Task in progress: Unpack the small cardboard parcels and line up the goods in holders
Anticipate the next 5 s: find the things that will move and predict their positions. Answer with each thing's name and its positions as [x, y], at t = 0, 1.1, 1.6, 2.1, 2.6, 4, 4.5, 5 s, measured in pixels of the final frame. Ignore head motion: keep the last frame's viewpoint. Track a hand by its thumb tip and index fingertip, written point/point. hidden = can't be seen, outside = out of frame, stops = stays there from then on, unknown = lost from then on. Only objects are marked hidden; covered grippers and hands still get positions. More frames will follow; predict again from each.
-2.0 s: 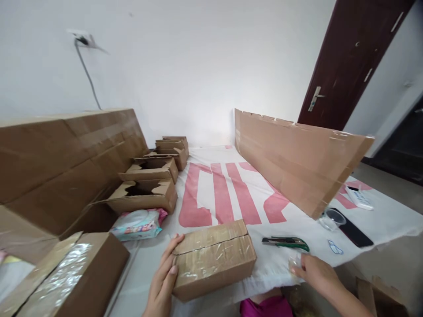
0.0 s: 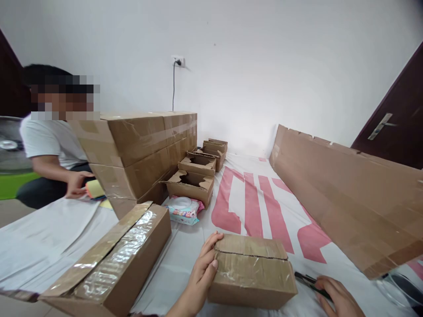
green utility knife: [316, 285] [328, 290] stops
left hand: [217, 259]/[228, 255] [217, 260]/[228, 253] [217, 263]/[227, 255] [218, 258]/[228, 251] [218, 259]/[227, 248] [218, 260]/[228, 254] [217, 261]/[227, 250] [222, 255]/[225, 236]
right hand: [316, 288]/[313, 286] [248, 233]/[249, 237] [250, 233]/[253, 239] [265, 243]/[269, 251] outside unknown

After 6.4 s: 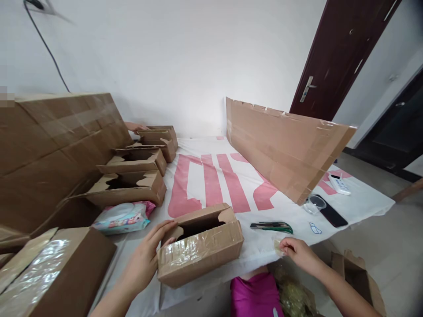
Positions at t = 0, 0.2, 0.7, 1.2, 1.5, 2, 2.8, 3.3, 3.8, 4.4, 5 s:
small taped cardboard box: [200, 247] [201, 248] [203, 252] [202, 246] [201, 245] [202, 246] [201, 247] [206, 246] [208, 246] [201, 214] [200, 201]
green utility knife: [272, 227] [272, 227] [272, 227] [272, 227] [272, 227] [272, 227] [269, 227] [258, 233] hidden hidden hidden
green and white carton: hidden [204, 247] [204, 247] [204, 247] [204, 247] [204, 247] [204, 247] [204, 247] [199, 250] [223, 185] [234, 172]
left hand: [173, 237]/[178, 225] [177, 250]/[178, 223] [179, 272]/[177, 222] [178, 275]/[175, 224] [177, 273]/[175, 225] [178, 273]/[175, 226] [178, 273]/[174, 226] [186, 283]/[184, 247] [187, 289]/[180, 231] [182, 234]/[162, 198] [200, 191]/[198, 167]
right hand: [287, 249]/[282, 251] [289, 249]/[284, 248] [295, 248]/[286, 248] [293, 245]/[292, 242] [291, 249]/[284, 243] [279, 244]/[277, 249] [277, 240]/[275, 232] [249, 215]/[243, 216] [212, 246]/[207, 253] [234, 197]/[226, 180] [237, 174]/[233, 172]

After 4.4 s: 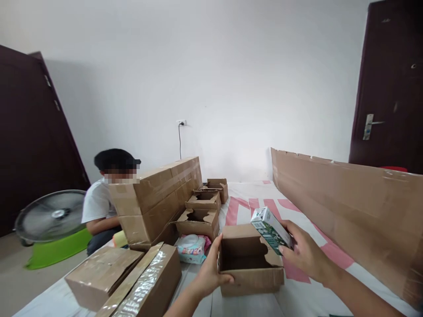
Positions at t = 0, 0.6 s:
small taped cardboard box: [250, 262] [250, 244]
green and white carton: [271, 231] [282, 220]
left hand: [233, 279]/[221, 234] [250, 233]/[249, 211]
right hand: [282, 246]/[273, 227] [285, 223]/[282, 220]

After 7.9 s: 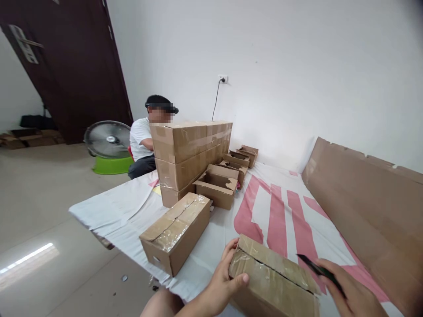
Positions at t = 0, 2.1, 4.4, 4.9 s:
small cardboard box with shiny tape: [274, 284] [248, 289] [310, 244] [310, 244]
green utility knife: [323, 273] hidden outside outside
Super Meal snack pouch: hidden [263, 275] outside [297, 221]
left hand: [247, 276]/[247, 247] outside/[246, 308] [288, 307]/[279, 265] [286, 223]/[276, 209]
right hand: [325, 280]/[316, 263] [280, 301]/[267, 288] outside/[311, 316] [322, 225]/[319, 222]

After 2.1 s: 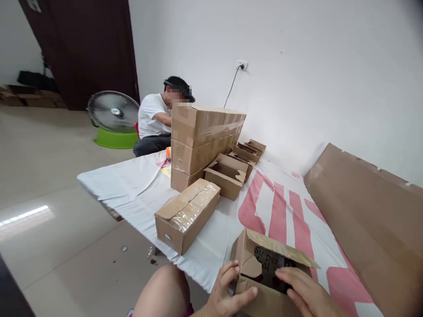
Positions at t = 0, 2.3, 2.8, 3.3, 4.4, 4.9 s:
small cardboard box with shiny tape: [270, 277] [331, 245] [331, 245] [331, 245] [320, 252] [318, 251]
Super Meal snack pouch: [272, 266] [305, 310] [308, 222] [285, 226] [271, 285] [269, 286]
left hand: [245, 303]/[252, 292] [293, 297]/[284, 258] [298, 222]/[288, 207] [279, 234]/[273, 214] [272, 231]/[265, 238] [269, 250]/[268, 246]
right hand: [289, 291]/[275, 278] outside/[313, 307] [335, 229]/[330, 225] [305, 227]/[303, 226] [295, 279]/[286, 271] [290, 283]/[286, 274]

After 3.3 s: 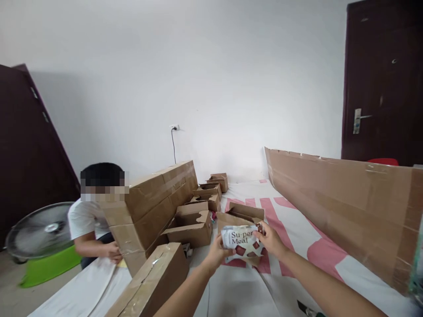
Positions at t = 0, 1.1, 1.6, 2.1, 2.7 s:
small cardboard box with shiny tape: [242, 225] [248, 254] [247, 255] [255, 282] [251, 282]
Super Meal snack pouch: [242, 241] [252, 313] [256, 316] hidden hidden
left hand: [239, 253]/[233, 236] [228, 256]/[230, 266] [231, 276]/[233, 272] [231, 305]/[233, 307] [231, 306]/[233, 305]
right hand: [254, 231]/[255, 231] [266, 287]/[265, 284] [269, 296]/[270, 288] [291, 305]/[291, 302] [271, 273]/[265, 259]

